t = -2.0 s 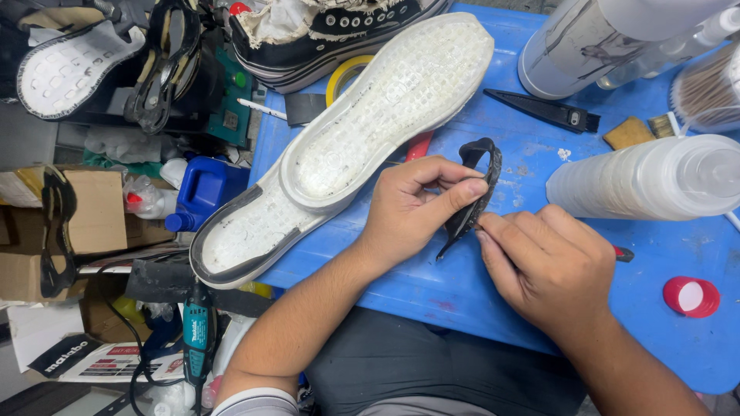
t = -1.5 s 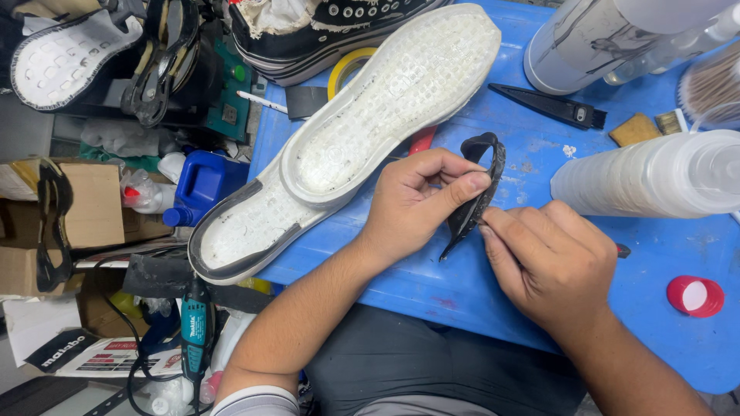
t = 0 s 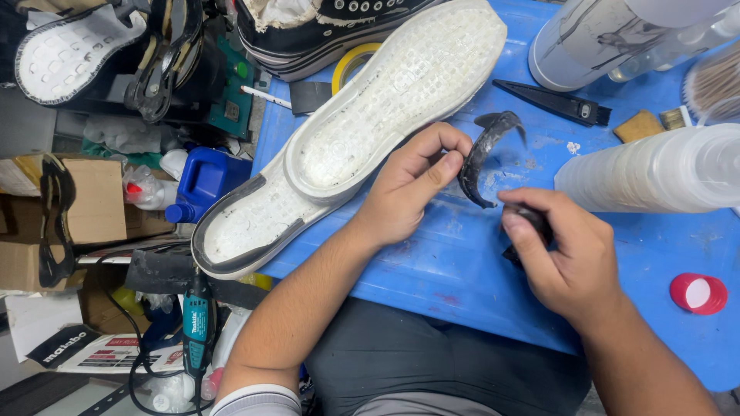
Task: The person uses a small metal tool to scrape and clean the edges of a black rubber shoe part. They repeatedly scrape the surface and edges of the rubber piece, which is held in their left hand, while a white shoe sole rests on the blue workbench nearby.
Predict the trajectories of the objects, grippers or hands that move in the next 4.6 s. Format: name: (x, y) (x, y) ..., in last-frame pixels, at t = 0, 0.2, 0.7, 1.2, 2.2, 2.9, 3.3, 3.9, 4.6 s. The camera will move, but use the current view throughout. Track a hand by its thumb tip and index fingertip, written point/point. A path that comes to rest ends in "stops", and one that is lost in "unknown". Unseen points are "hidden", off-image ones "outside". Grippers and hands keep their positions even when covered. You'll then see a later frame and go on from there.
curved black rubber shoe part: (476, 159) (517, 162) (494, 180) (493, 176) (489, 181) (490, 181) (493, 180) (510, 169) (496, 172)
small metal scraping tool with dark handle: (527, 218) (552, 221) (505, 232) (592, 257) outside outside outside (670, 195) (585, 180)
large translucent squeeze bottle: (650, 171) (650, 171) (650, 171) (650, 171) (682, 162) (678, 162) (676, 162) outside outside
black brush with tapered handle: (512, 255) (512, 255) (549, 257) (587, 259) (636, 271) stops
left hand: (459, 160)/(470, 156) (477, 192)/(480, 186) (481, 177)/(493, 167) (482, 171)/(492, 162) (479, 173)/(487, 167) (484, 170)/(491, 164) (486, 169)/(492, 167) (484, 170)/(496, 159) (484, 167)/(512, 142)
right hand: (510, 215)/(509, 194) (516, 221)/(526, 190) (472, 240)/(477, 225) (570, 272)/(582, 249) outside (704, 175)/outside (661, 170)/outside outside (569, 182)/(595, 156)

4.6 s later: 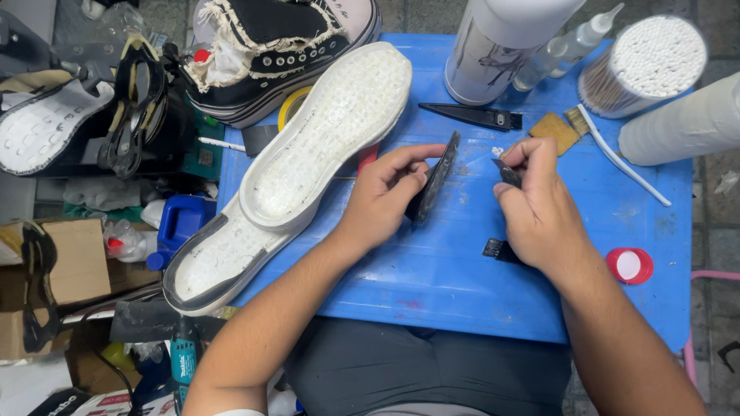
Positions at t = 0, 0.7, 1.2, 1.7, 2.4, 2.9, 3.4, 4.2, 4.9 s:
curved black rubber shoe part: (435, 180) (440, 174) (446, 177) (443, 176) (444, 177) (454, 191) (443, 184) (447, 188) (448, 188)
small metal scraping tool with dark handle: (509, 176) (496, 162) (479, 189) (453, 172) (466, 172) (507, 170) (454, 168) stops
left hand: (423, 177)/(444, 152) (435, 164)/(453, 150) (437, 166)/(452, 149) (432, 165)/(446, 152) (431, 169)/(442, 162) (442, 180)/(453, 177) (432, 171)/(443, 167) (433, 175)/(445, 173) (436, 176)/(447, 172)
right hand: (496, 180)/(512, 153) (475, 152)/(478, 137) (461, 182)/(462, 168) (459, 183)/(462, 169) (468, 179)/(483, 171) (482, 151)/(493, 149) (459, 175)/(470, 169) (463, 181)/(472, 169) (463, 180)/(473, 173)

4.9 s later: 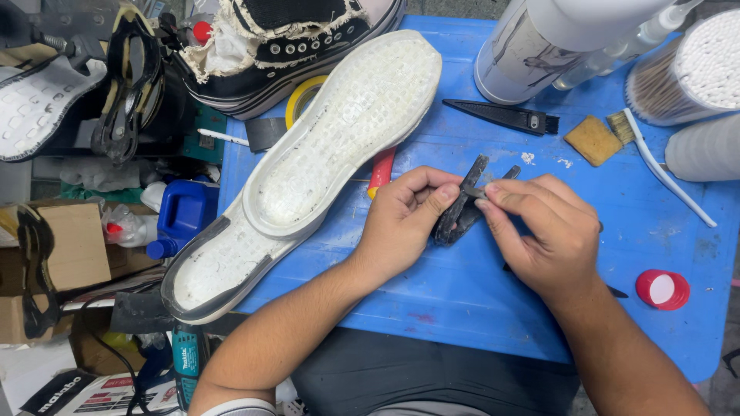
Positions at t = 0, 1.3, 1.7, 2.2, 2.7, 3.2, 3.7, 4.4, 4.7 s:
curved black rubber shoe part: (464, 203) (464, 215) (465, 213) (469, 210) (468, 216) (470, 200) (472, 196) (475, 192) (473, 186)
small metal scraping tool with dark handle: (475, 192) (523, 227) (523, 228) (524, 226) (520, 236) (505, 241) (503, 239) stops
left hand: (451, 190)/(463, 185) (455, 198)/(465, 197) (457, 197)/(469, 195) (459, 197)/(471, 195) (461, 204)/(471, 202) (459, 192)/(469, 187) (458, 190)/(470, 183) (460, 188)/(470, 179) (459, 185)/(471, 172)
right hand: (482, 200)/(494, 195) (488, 210)/(487, 194) (490, 208)/(489, 196) (490, 205)/(487, 190) (484, 217)/(484, 204) (470, 226)/(468, 205) (469, 217)/(469, 201) (475, 213)/(478, 194) (477, 211)/(477, 192)

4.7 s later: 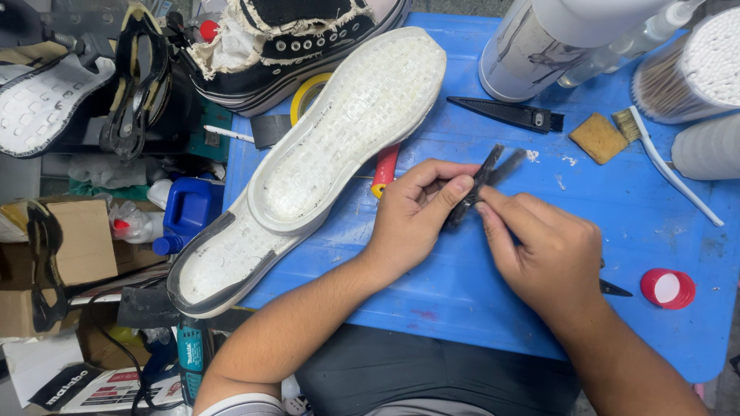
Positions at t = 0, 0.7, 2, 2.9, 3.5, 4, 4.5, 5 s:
curved black rubber shoe part: (478, 186) (483, 187) (475, 178) (474, 167) (475, 185) (477, 183) (476, 191) (476, 204)
small metal scraping tool with dark handle: (509, 233) (526, 226) (511, 224) (506, 229) (521, 213) stops
left hand: (463, 185)/(476, 173) (468, 196)/(480, 174) (462, 186)/(471, 164) (456, 179)/(466, 159) (463, 191)/(473, 171) (462, 191)/(472, 171) (461, 198)/(473, 176) (462, 214)/(491, 175)
right hand: (481, 210)/(482, 191) (493, 207)/(492, 188) (487, 206)/(487, 192) (478, 213)/(478, 200) (496, 194)/(498, 182) (492, 196)/(494, 184) stops

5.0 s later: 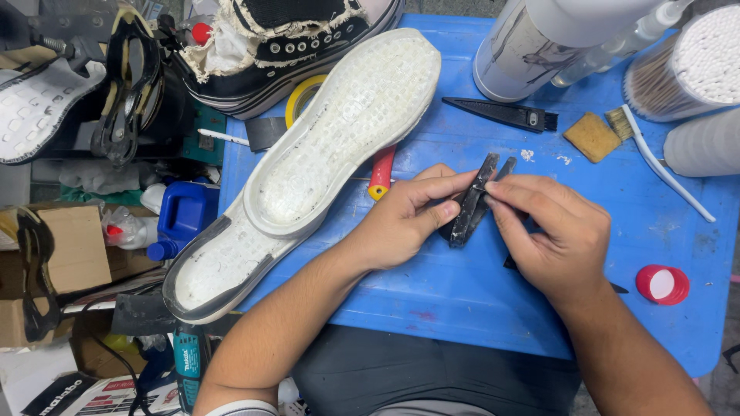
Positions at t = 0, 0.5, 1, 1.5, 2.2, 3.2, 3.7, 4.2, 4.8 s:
curved black rubber shoe part: (473, 202) (475, 206) (474, 210) (469, 212) (462, 223) (462, 229) (469, 228) (471, 229) (464, 235)
small metal scraping tool with dark handle: (518, 214) (528, 213) (531, 205) (495, 184) (507, 168) (531, 191) (511, 199) (518, 205) (535, 189)
left hand: (458, 212)/(488, 173) (460, 216)/(488, 174) (462, 218)/(489, 172) (455, 215)/(486, 170) (459, 200)/(474, 178) (461, 204)/(474, 177) (467, 214)/(477, 187) stops
right hand: (492, 199)/(494, 185) (502, 196)/(505, 184) (503, 184)/(508, 173) (502, 196)/(508, 184) (511, 178)/(523, 170) (510, 181)/(517, 152) (498, 200)/(492, 170) (500, 195)/(491, 171) (521, 188)/(517, 160)

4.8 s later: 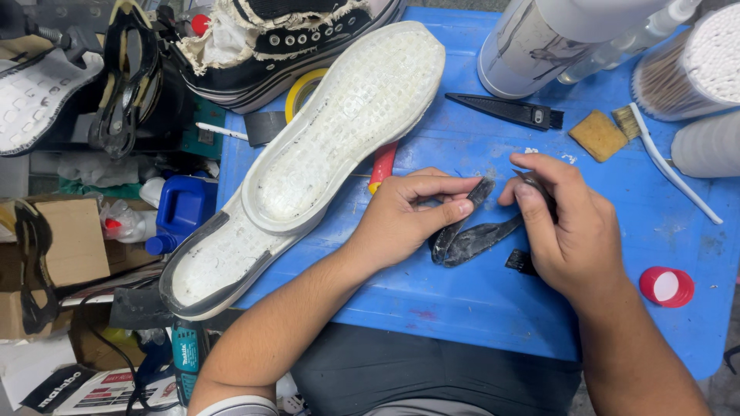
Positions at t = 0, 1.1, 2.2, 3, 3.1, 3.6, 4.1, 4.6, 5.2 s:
curved black rubber shoe part: (465, 235) (447, 208) (449, 211) (445, 225) (445, 225) (445, 229) (447, 230) (449, 237) (451, 273)
small metal scraping tool with dark handle: (538, 188) (517, 211) (517, 214) (521, 229) (522, 229) (522, 237) (517, 238) (517, 242) (514, 255)
left hand: (470, 208)/(478, 182) (464, 225)/(476, 189) (466, 226)/(475, 194) (463, 240)/(472, 216) (462, 241)/(472, 219) (466, 244)/(475, 222) (467, 245)/(476, 224) (471, 261)/(478, 238) (473, 276)/(490, 261)
right hand: (523, 188)/(520, 159) (499, 212)/(486, 192) (496, 216)/(486, 194) (495, 231)/(486, 211) (495, 232)/(486, 212) (490, 234)/(487, 216) (490, 234)/(486, 219) (490, 247)/(495, 232) (507, 262)/(511, 249)

